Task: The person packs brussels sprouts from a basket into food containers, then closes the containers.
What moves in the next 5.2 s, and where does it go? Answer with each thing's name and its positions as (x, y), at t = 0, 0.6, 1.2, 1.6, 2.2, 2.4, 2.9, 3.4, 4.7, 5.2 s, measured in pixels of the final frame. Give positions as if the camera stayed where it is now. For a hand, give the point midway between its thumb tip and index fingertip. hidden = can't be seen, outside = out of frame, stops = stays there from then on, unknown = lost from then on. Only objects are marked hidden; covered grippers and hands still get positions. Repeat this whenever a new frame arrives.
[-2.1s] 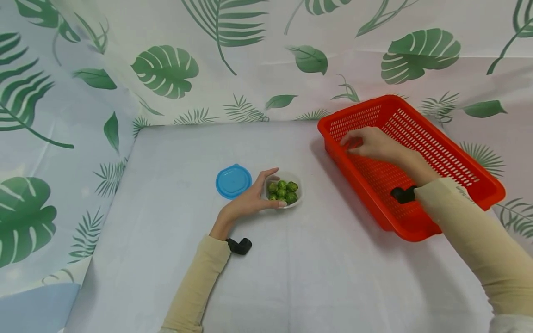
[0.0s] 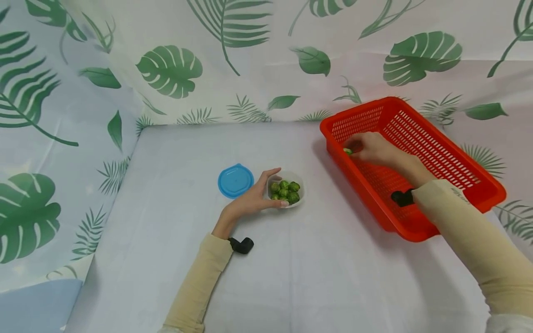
brussels sprout: (347, 151) (349, 145) (347, 142) (342, 142) (327, 150) (322, 153) (307, 162) (295, 171) (282, 182) (282, 183)
right hand: (355, 152) (357, 146) (356, 143) (350, 143) (335, 150) (330, 154) (316, 164) (304, 173) (291, 185) (290, 186)

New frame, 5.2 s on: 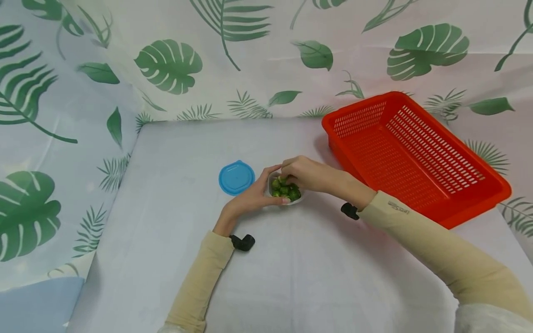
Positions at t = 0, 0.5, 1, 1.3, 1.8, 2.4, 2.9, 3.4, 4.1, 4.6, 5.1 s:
right hand: (291, 183) (290, 183) (296, 180) (301, 180) (311, 169) (338, 141) (352, 131) (351, 135) (349, 142) stops

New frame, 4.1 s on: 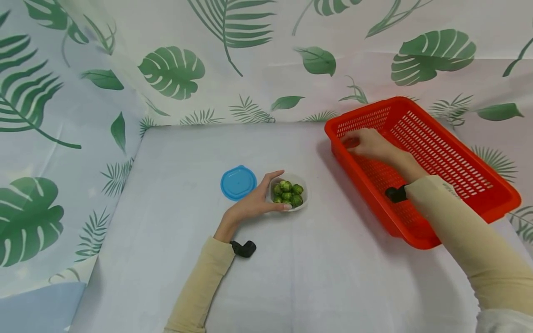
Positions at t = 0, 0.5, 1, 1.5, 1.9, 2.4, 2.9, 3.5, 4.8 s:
brussels sprout: hidden hidden hidden hidden (347, 143) (349, 140) (345, 136) (329, 143) (284, 189)
right hand: (352, 147) (348, 146) (348, 146) (352, 145) (353, 144) (358, 141) (353, 139) (341, 146) (295, 191)

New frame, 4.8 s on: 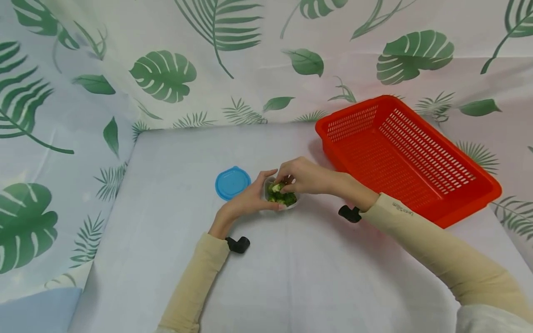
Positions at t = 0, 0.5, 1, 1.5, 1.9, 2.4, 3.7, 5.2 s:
blue plastic lid: (233, 184) (233, 184) (233, 184) (233, 184) (233, 184) (233, 184) (236, 183) (275, 171)
left hand: (289, 187) (289, 188) (290, 187) (290, 187) (289, 186) (286, 187) (245, 176) (279, 180)

